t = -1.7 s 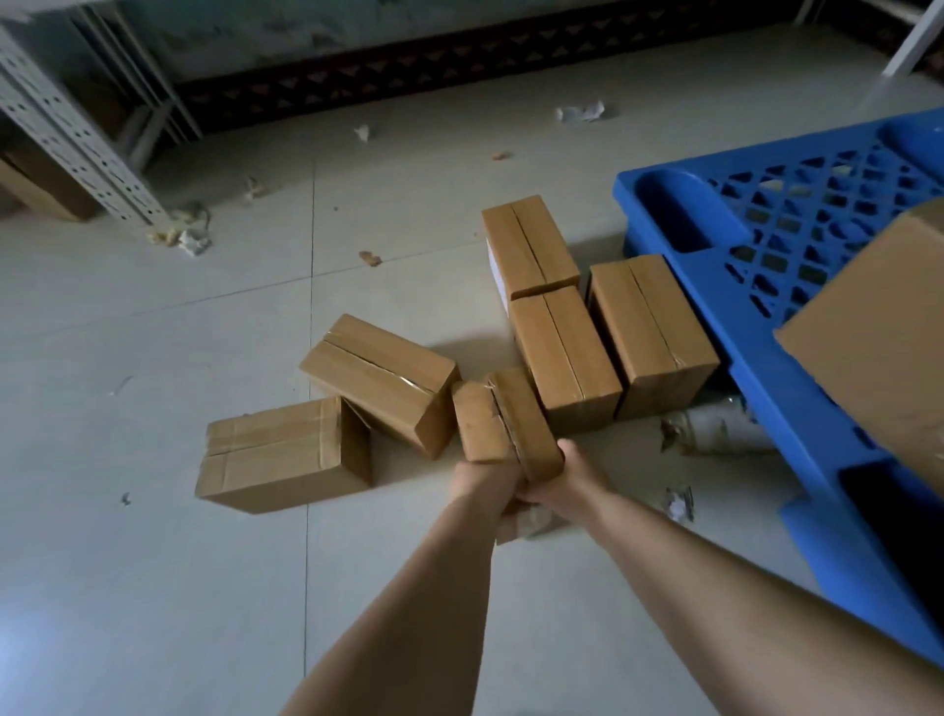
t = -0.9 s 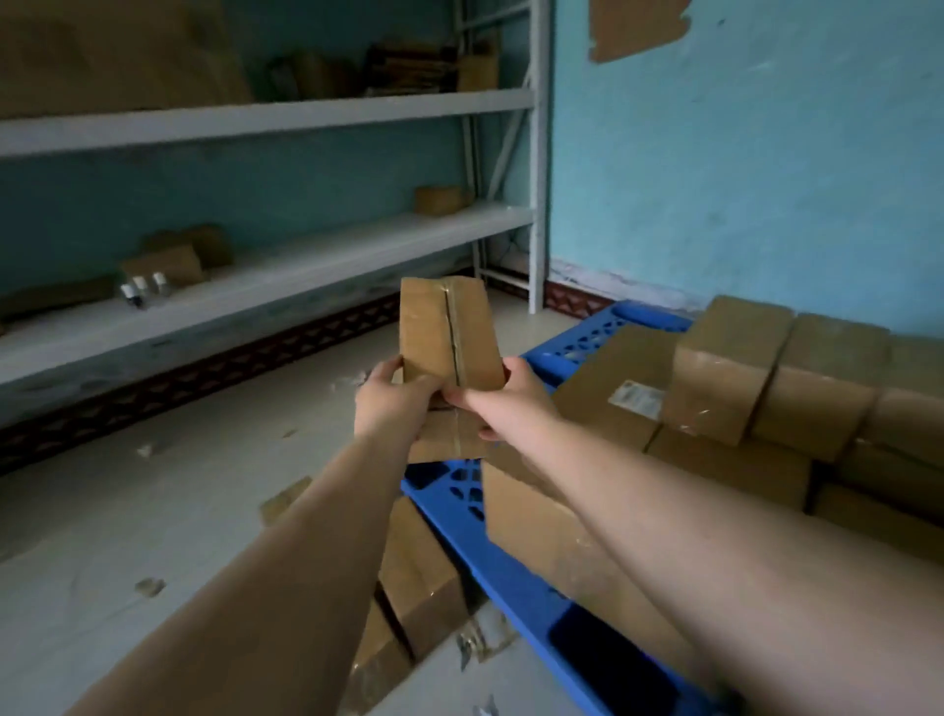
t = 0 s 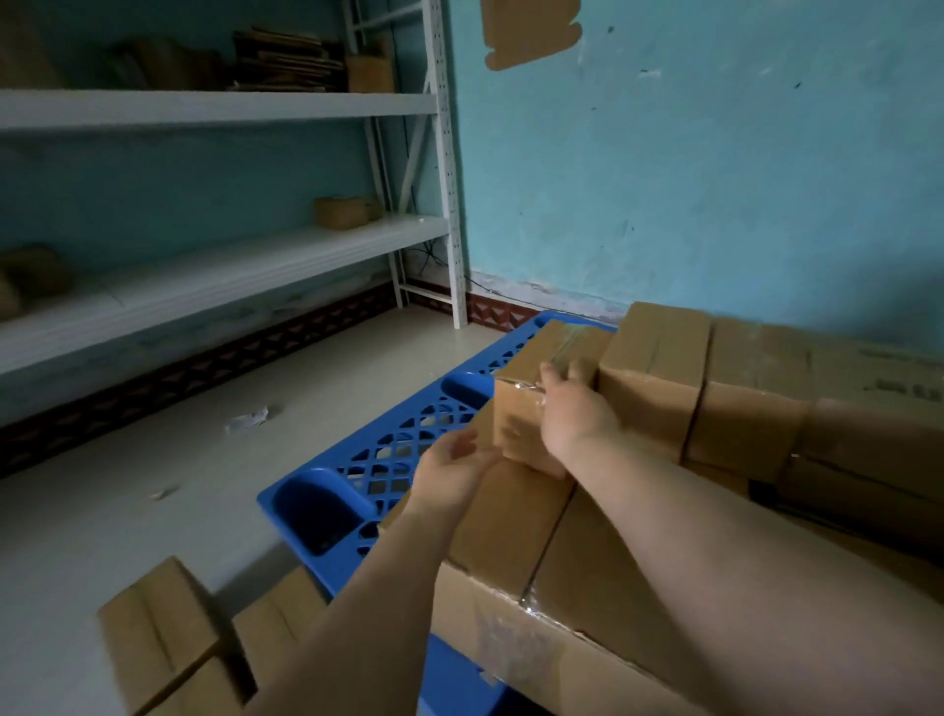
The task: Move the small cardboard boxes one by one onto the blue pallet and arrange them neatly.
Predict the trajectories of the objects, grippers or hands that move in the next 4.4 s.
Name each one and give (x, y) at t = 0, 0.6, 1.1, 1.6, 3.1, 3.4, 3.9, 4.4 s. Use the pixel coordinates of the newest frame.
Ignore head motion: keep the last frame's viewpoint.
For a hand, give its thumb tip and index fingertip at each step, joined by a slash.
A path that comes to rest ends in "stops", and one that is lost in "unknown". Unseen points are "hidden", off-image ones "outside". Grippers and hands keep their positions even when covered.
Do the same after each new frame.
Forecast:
small cardboard box with shiny tape: (546, 391) (558, 370) stops
small narrow cardboard box: (204, 694) (204, 694) outside outside (900, 587) (914, 582) stops
small brown cardboard box: (280, 623) (280, 623) (280, 623) (280, 623) (280, 623) (280, 623) (280, 623) (288, 672)
left hand: (500, 442)/(478, 425) (218, 592)/(219, 588) outside outside (885, 675)/(820, 581) (828, 607)/(781, 539) (220, 626)/(208, 594) outside
right hand: (574, 418)/(548, 352) (314, 528)/(309, 475) outside outside (917, 617)/outside (867, 557)/outside (259, 629)/(317, 525) outside/(355, 664)

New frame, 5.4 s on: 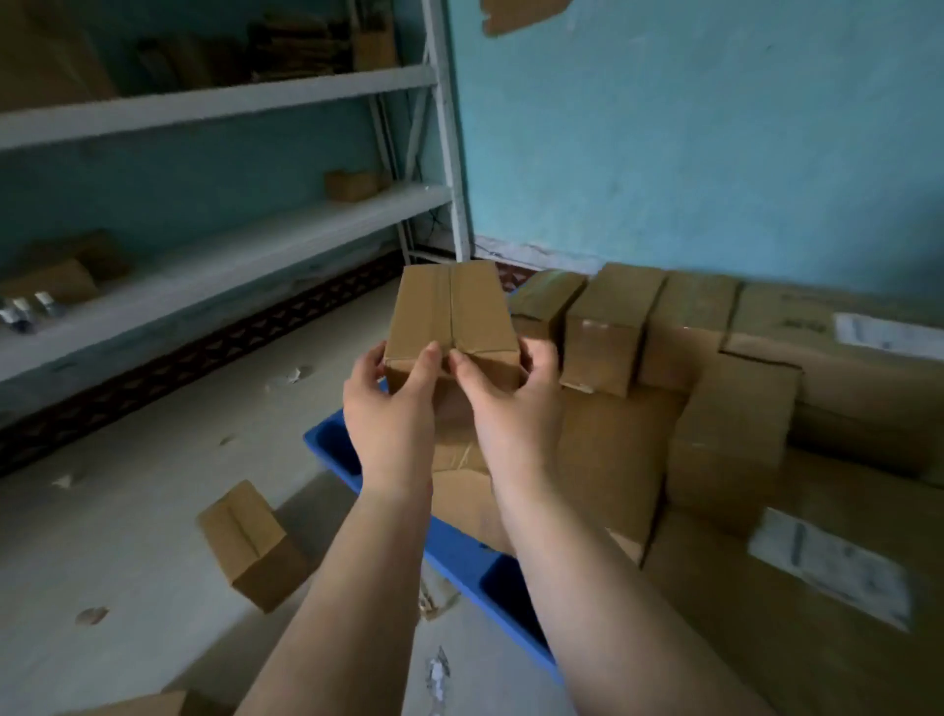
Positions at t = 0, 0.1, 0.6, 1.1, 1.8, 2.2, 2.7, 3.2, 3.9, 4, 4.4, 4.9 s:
small brown cardboard box: (453, 347) (582, 315) outside (877, 494) hidden hidden hidden hidden (848, 472) stops
small taped cardboard box: outside outside outside outside outside outside outside (123, 522) (602, 354) (613, 387) (636, 415) (644, 407)
left hand: (432, 340)/(401, 333) (536, 313)/(500, 305) outside/(934, 354) (843, 530)/(775, 486) (216, 490)/(194, 477) outside outside (109, 528)/(94, 525) (585, 349)/(562, 334) (596, 393)/(572, 371) (618, 415)/(603, 396) (409, 401)/(390, 381)
right hand: (451, 353)/(498, 334) (553, 330)/(600, 313) outside (856, 532)/(933, 526) (340, 455)/(380, 387) outside/(41, 669) outside (115, 515)/(180, 492) (597, 350)/(649, 356) (606, 394)/(660, 391) (628, 421)/(686, 398) (458, 397)/(477, 361)

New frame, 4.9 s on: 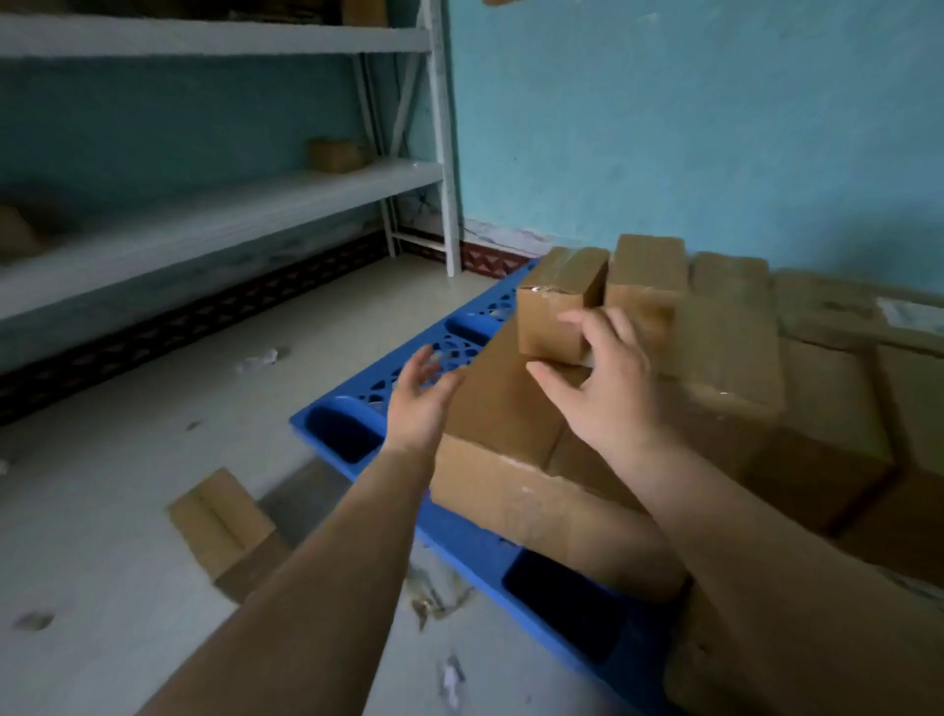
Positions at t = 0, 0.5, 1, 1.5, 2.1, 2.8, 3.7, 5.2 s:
small creased cardboard box: outside outside outside outside (358, 318) (624, 373) hidden hidden
small cardboard box with white side label: (229, 531) (229, 531) (229, 531) (229, 531) (229, 531) (229, 531) (229, 531) (266, 373)
left hand: (461, 367)/(432, 346) outside outside outside (337, 363)/(302, 313) (594, 398)/(572, 365) (175, 571)/(152, 562) (223, 362)/(222, 365)
right hand: (532, 362)/(555, 321) outside/(11, 604) outside outside (361, 356)/(399, 350) (612, 403)/(618, 388) (248, 534)/(273, 492) (280, 350)/(285, 367)

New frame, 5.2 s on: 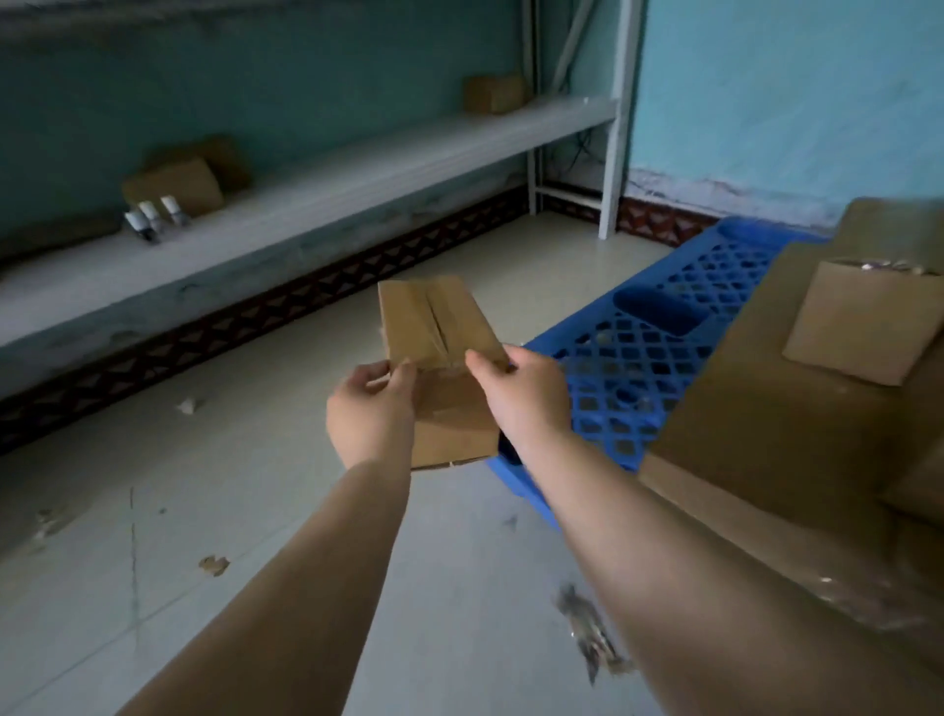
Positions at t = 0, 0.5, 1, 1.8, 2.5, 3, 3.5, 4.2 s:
small cardboard box with white side label: (440, 369) (796, 327) (866, 368) (885, 302) stops
left hand: (405, 358)/(400, 361) (728, 297)/(734, 305) (799, 352)/(797, 354) (906, 190)/(816, 188) (917, 238)/(850, 229) outside outside outside
right hand: (469, 347)/(471, 367) (850, 310)/(864, 335) (910, 416)/(915, 427) outside outside outside outside outside

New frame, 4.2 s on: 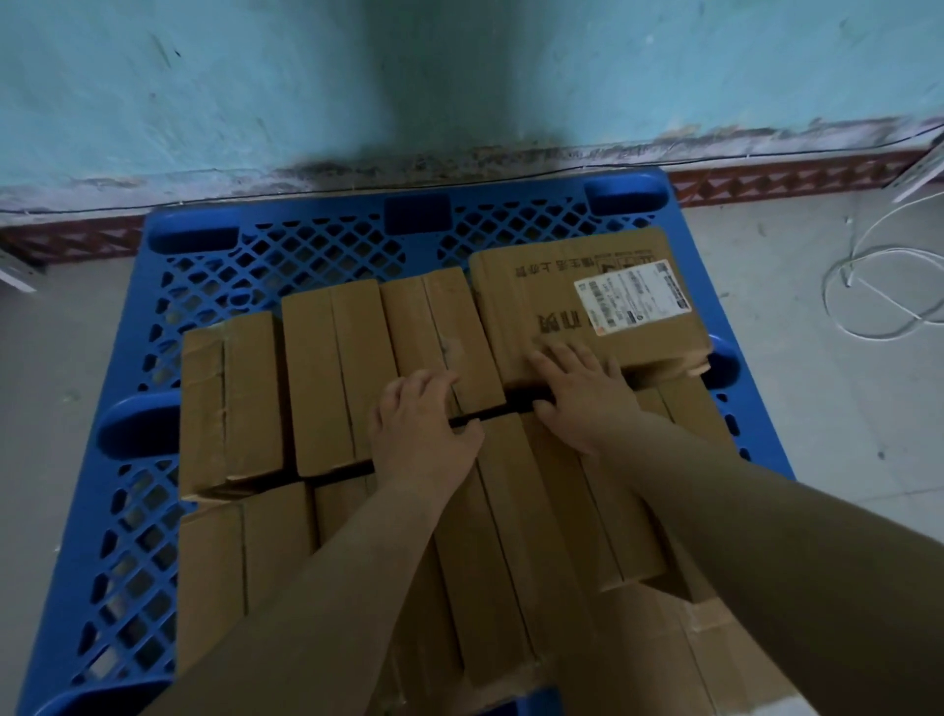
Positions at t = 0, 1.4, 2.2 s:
left hand: (474, 414)/(453, 368) (565, 528)/(552, 459) (319, 539)/(297, 487)
right hand: (530, 394)/(526, 341) (560, 550)/(563, 452) outside/(354, 653)

